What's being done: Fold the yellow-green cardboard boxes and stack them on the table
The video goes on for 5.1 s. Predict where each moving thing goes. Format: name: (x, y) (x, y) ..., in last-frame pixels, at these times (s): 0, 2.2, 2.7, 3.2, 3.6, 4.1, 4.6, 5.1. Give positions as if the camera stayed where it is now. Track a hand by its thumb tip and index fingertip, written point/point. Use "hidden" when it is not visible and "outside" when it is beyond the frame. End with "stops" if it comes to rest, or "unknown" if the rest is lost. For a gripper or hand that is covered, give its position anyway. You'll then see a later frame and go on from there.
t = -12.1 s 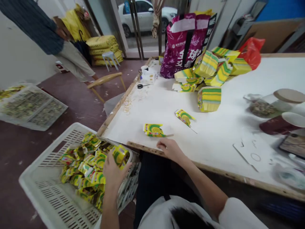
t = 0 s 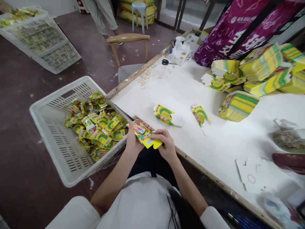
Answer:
yellow-green cardboard box: (145, 134) (156, 145) (154, 138) (153, 137) (112, 128) hidden hidden hidden
left hand: (128, 118)/(143, 123) (158, 155)/(157, 135) (151, 148)/(153, 133) (151, 146)/(153, 134) (120, 135)/(107, 121) (134, 138)/(132, 129) (139, 140)/(139, 131) (142, 142)/(143, 134)
right hand: (155, 140)/(151, 135) (159, 137)/(155, 129) (159, 138)/(154, 129) unknown

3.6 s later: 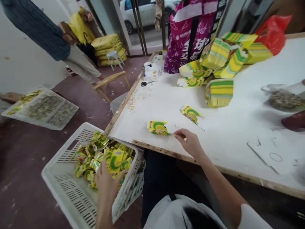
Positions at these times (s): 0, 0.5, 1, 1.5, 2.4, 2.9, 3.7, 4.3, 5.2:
yellow-green cardboard box: (158, 128) (159, 125) (158, 126) (158, 126) (158, 126) (158, 124) (136, 152) (146, 145) (149, 156)
left hand: (126, 165)/(111, 155) (140, 162)/(135, 154) (145, 162)/(143, 153) (148, 164)/(147, 154) (152, 161)/(152, 152) (156, 155)/(155, 145) (129, 147)/(138, 145) (129, 148)/(129, 141) (157, 158)/(144, 142)
right hand: (174, 135)/(173, 135) (165, 132)/(166, 129) (164, 131)/(166, 127) (166, 129)/(165, 126) (166, 129)/(167, 125) (165, 129)/(165, 127) (147, 166)/(145, 156) (153, 144)/(150, 146) (150, 141)/(149, 145)

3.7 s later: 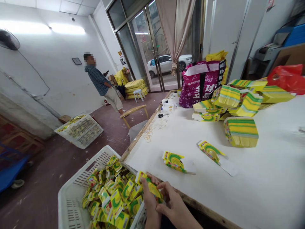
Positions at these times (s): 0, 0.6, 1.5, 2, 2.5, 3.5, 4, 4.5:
yellow-green cardboard box: (150, 186) (161, 180) (164, 195) (158, 195) (161, 202) (150, 191) (150, 188) (140, 187)
left hand: (145, 178)/(152, 179) (144, 180)/(144, 172) (172, 201)/(158, 177) (172, 203)/(163, 181) (171, 214)/(162, 185) (155, 198)/(147, 179) (158, 195)/(147, 175) (145, 191)/(134, 176)
right hand: (160, 209)/(159, 194) (168, 180)/(165, 183) (165, 176)/(164, 181) (162, 197)/(153, 185) (169, 211)/(160, 212) (154, 193)/(150, 176) (154, 194)/(151, 176) (159, 185)/(159, 172)

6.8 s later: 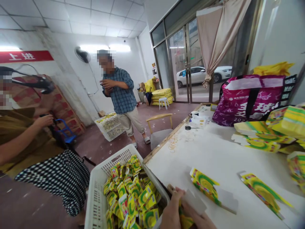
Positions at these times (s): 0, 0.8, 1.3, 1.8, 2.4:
yellow-green cardboard box: (185, 215) (180, 210) (185, 212) (187, 211) (188, 204)
left hand: (190, 221)/(182, 191) (187, 225)/(175, 194) outside/(181, 192) (189, 221)/(182, 194) (189, 219)/(177, 185)

